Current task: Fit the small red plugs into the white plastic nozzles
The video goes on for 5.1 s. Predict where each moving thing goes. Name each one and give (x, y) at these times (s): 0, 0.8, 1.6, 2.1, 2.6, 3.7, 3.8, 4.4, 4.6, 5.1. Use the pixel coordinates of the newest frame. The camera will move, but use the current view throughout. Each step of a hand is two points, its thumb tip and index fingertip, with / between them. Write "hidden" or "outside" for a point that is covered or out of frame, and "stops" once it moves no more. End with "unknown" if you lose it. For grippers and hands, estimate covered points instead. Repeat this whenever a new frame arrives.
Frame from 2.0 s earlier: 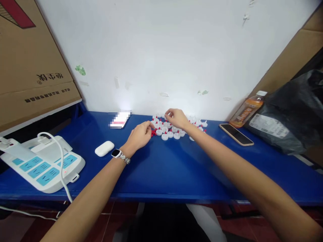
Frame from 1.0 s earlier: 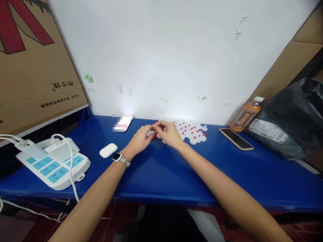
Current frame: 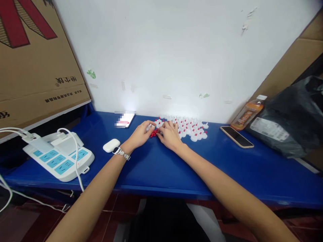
white plastic nozzle: (149, 127) (157, 132) (161, 131) hidden hidden hidden hidden hidden hidden hidden
small red plug: hidden (157, 125) (164, 124) hidden hidden hidden hidden hidden hidden hidden
left hand: (154, 128)/(156, 126) (160, 135)/(161, 131) (164, 134)/(164, 128) (149, 134)/(155, 128) (157, 132)/(158, 131) (158, 130)/(157, 127) (155, 127)/(153, 125) (153, 127)/(152, 129) (154, 128)/(153, 130) (161, 136)/(161, 134)
right hand: (158, 133)/(159, 133) (160, 126)/(159, 131) (162, 125)/(166, 130) (158, 135)/(160, 136) (166, 120)/(167, 122) (162, 124)/(160, 126) (161, 127)/(160, 129) (156, 135)/(157, 137) (157, 131)/(157, 133) (160, 127)/(162, 129)

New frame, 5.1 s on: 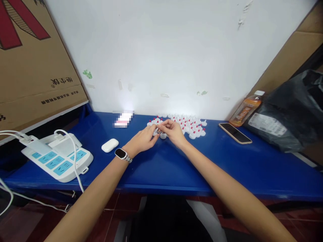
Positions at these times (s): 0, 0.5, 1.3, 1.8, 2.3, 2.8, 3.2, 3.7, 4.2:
white plastic nozzle: hidden hidden hidden hidden (166, 113) (158, 119) (150, 127) (142, 126) (146, 129)
left hand: (159, 135)/(159, 133) (160, 134)/(161, 123) (156, 135)/(154, 126) (151, 130)/(151, 131) (153, 129)/(153, 129) (154, 128)/(152, 121) (153, 128)/(153, 128) (146, 129)/(145, 126) (150, 132)/(151, 129)
right hand: (157, 125)/(160, 127) (159, 125)/(162, 133) (160, 129)/(163, 129) (166, 134)/(165, 134) (166, 114)/(165, 112) (165, 110)/(163, 110) (154, 125)/(154, 126) (151, 137)/(151, 138) (158, 139)/(157, 142)

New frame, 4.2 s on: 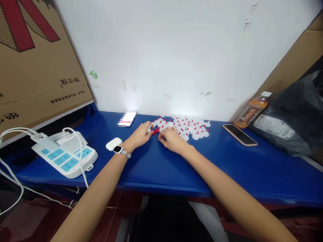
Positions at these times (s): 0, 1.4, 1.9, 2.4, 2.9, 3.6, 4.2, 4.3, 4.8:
white plastic nozzle: (149, 129) (160, 132) (160, 132) (159, 130) (161, 131) (169, 126) hidden hidden hidden
white plastic nozzle: hidden hidden hidden hidden hidden hidden (162, 114) (163, 113) (155, 124)
left hand: (153, 131)/(154, 129) (164, 136)/(165, 120) (164, 135)/(165, 121) (163, 133)/(162, 116) (161, 138)/(165, 123) (154, 132)/(158, 128) (152, 132)/(157, 131) (152, 131)/(156, 130) (158, 127)/(158, 127)
right hand: (161, 139)/(161, 142) (161, 126)/(162, 129) (161, 127)/(161, 130) (162, 126)/(164, 133) (164, 128)/(166, 128) (173, 122)/(171, 123) (163, 114)/(162, 113) (164, 112)/(163, 112) (160, 122)/(158, 124)

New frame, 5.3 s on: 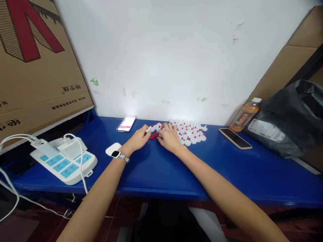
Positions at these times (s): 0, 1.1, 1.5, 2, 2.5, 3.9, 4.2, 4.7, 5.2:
white plastic nozzle: (148, 130) (159, 134) (159, 134) (155, 136) (152, 137) (153, 137) (154, 137) (156, 141) (157, 137)
small red plug: hidden (160, 128) (161, 129) (162, 160) hidden (164, 148) (163, 141) (162, 137) (160, 134)
left hand: (152, 131)/(149, 134) (161, 136)/(160, 138) (162, 138)/(161, 139) (162, 135)/(164, 138) (159, 134)/(156, 141) (163, 140)/(160, 137) (163, 139)/(160, 138) (159, 142)/(161, 138) (163, 139)/(161, 140)
right hand: (157, 137)/(157, 136) (160, 128)/(160, 129) (161, 127)/(164, 135) (159, 133)/(159, 138) (154, 162)/(162, 159) (165, 150)/(165, 149) (164, 143)/(164, 143) (156, 137)/(156, 139) (160, 133)/(164, 135)

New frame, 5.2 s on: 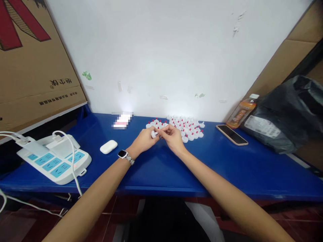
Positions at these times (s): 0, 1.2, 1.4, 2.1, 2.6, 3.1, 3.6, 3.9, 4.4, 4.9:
white plastic nozzle: (154, 134) (157, 135) (156, 133) (162, 137) hidden hidden hidden hidden hidden hidden
white plastic nozzle: hidden hidden hidden hidden hidden hidden (166, 116) (162, 115) (151, 124) (143, 127)
left hand: (160, 136)/(158, 137) (164, 134)/(162, 140) (163, 134)/(158, 137) (153, 131)/(147, 134) (160, 127)/(155, 131) (157, 128)/(152, 133) (158, 128)/(153, 134) (153, 125)/(148, 127) (151, 127)/(150, 128) (148, 128)/(144, 130)
right hand: (157, 129)/(161, 132) (161, 126)/(164, 133) (160, 125)/(164, 129) (162, 134)/(161, 136) (171, 114)/(171, 114) (170, 115)/(169, 116) (166, 115)/(167, 115) (164, 112)/(162, 114) (155, 128)/(153, 125) (152, 136)/(151, 136)

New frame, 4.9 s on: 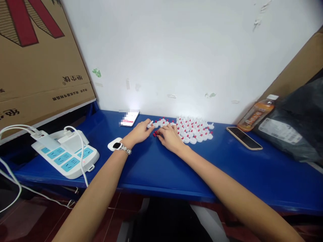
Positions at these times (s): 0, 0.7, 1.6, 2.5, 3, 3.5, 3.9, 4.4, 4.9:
white plastic nozzle: (150, 125) (162, 129) (164, 130) (173, 139) hidden hidden hidden hidden hidden
white plastic nozzle: hidden hidden hidden hidden hidden (184, 118) (173, 123) (156, 125) (163, 130)
left hand: (155, 127)/(151, 128) (166, 133)/(166, 131) (168, 132)/(168, 130) (162, 135)/(157, 136) (172, 131)/(168, 134) (175, 128)/(173, 130) (175, 128)/(172, 120) (162, 128)/(160, 128) (169, 133)/(166, 134)
right hand: (159, 135)/(157, 135) (167, 125)/(165, 126) (168, 123)/(170, 131) (173, 137)/(173, 137) (187, 118)/(186, 119) (185, 117)/(184, 119) (176, 118)/(176, 120) (165, 149)/(166, 149) (172, 139)/(171, 140)

